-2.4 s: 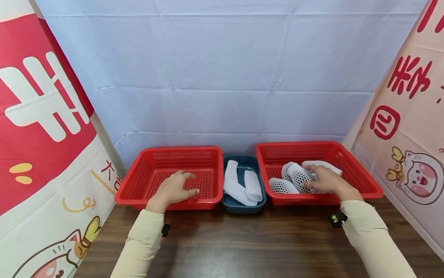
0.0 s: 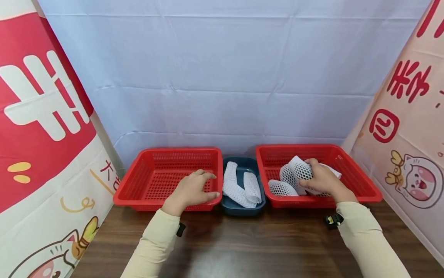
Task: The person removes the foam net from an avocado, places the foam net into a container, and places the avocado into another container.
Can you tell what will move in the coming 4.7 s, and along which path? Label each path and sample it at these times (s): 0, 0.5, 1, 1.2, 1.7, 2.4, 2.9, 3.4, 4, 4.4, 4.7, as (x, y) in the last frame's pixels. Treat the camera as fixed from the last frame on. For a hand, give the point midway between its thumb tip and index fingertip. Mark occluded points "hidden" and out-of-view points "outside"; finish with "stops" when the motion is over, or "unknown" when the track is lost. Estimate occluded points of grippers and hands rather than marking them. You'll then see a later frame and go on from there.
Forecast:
dark green avocado: (302, 171) (298, 172) (291, 175) (286, 179) (276, 188) (266, 200) (254, 214) (245, 226) (240, 232) (240, 232) (242, 228)
white foam net sleeve: (301, 170) (295, 170) (288, 173) (283, 176) (273, 186) (263, 199) (251, 213) (242, 225) (238, 231) (238, 231) (240, 227)
left hand: (222, 188) (223, 190) (225, 199) (224, 202) (218, 210) (220, 221) (218, 226) (211, 229) (207, 232) stops
right hand: (307, 172) (301, 171) (293, 173) (289, 177) (278, 189) (266, 201) (255, 214) (247, 226) (242, 234) (242, 231) (245, 227)

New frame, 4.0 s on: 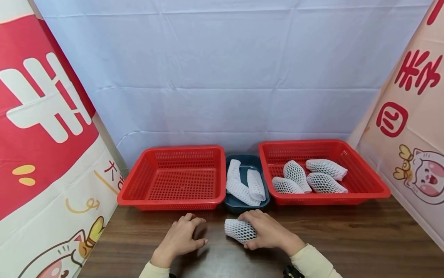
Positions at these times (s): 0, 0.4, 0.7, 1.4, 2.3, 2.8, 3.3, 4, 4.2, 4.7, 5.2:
dark green avocado: (244, 231) (244, 231) (246, 226) (248, 223) stops
white foam net sleeve: (242, 230) (242, 230) (244, 226) (247, 223) stops
left hand: (211, 231) (210, 231) (210, 229) (212, 230) (218, 228) (224, 224) (232, 222) (239, 220) (241, 219) stops
right hand: (246, 232) (247, 230) (249, 226) (261, 223) (278, 218) (270, 220) (268, 221) stops

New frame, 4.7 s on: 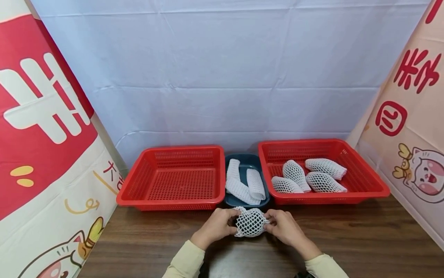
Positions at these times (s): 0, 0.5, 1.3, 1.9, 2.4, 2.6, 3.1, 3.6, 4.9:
dark green avocado: (250, 222) (249, 223) (240, 224) (238, 226) (238, 226) (236, 224) (235, 223) (234, 224) (227, 223)
left hand: (245, 221) (244, 221) (238, 223) (236, 226) (236, 226) (236, 224) (238, 225) (239, 224) (229, 221)

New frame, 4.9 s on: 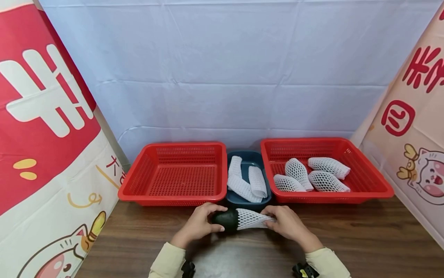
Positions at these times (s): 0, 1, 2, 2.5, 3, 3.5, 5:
dark green avocado: (228, 220) (218, 220) (213, 220) (209, 218) (208, 209) (204, 194) (192, 190)
left hand: (230, 219) (222, 219) (218, 220) (214, 217) (212, 209) (208, 195) (208, 187)
right hand: (267, 219) (267, 221) (266, 221) (264, 217) (259, 212) (253, 209) (249, 209)

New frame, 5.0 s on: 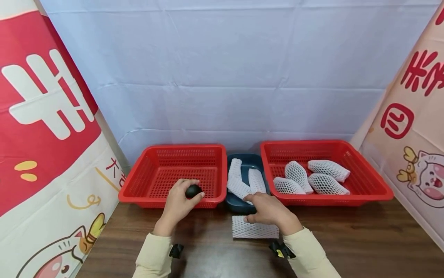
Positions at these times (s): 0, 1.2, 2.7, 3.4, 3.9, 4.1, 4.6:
white foam net sleeve: (255, 228) (251, 227) (250, 227) (251, 227) (252, 214) (253, 208) (248, 193)
left hand: (207, 189) (221, 220) (222, 230) (223, 229) (224, 223) (223, 217) (220, 202)
right hand: (249, 211) (257, 225) (262, 227) (262, 225) (262, 213) (262, 208) (260, 190)

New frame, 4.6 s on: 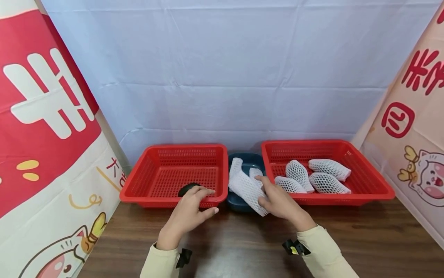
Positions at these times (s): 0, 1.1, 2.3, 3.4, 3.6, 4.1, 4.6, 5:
white foam net sleeve: (249, 192) (245, 183) stops
left hand: (222, 201) (216, 191) (221, 193) (247, 202) (251, 204) (258, 210) (260, 215) (261, 221)
right hand: (261, 190) (256, 181) (262, 191) (286, 180) (288, 179) (289, 181) stops

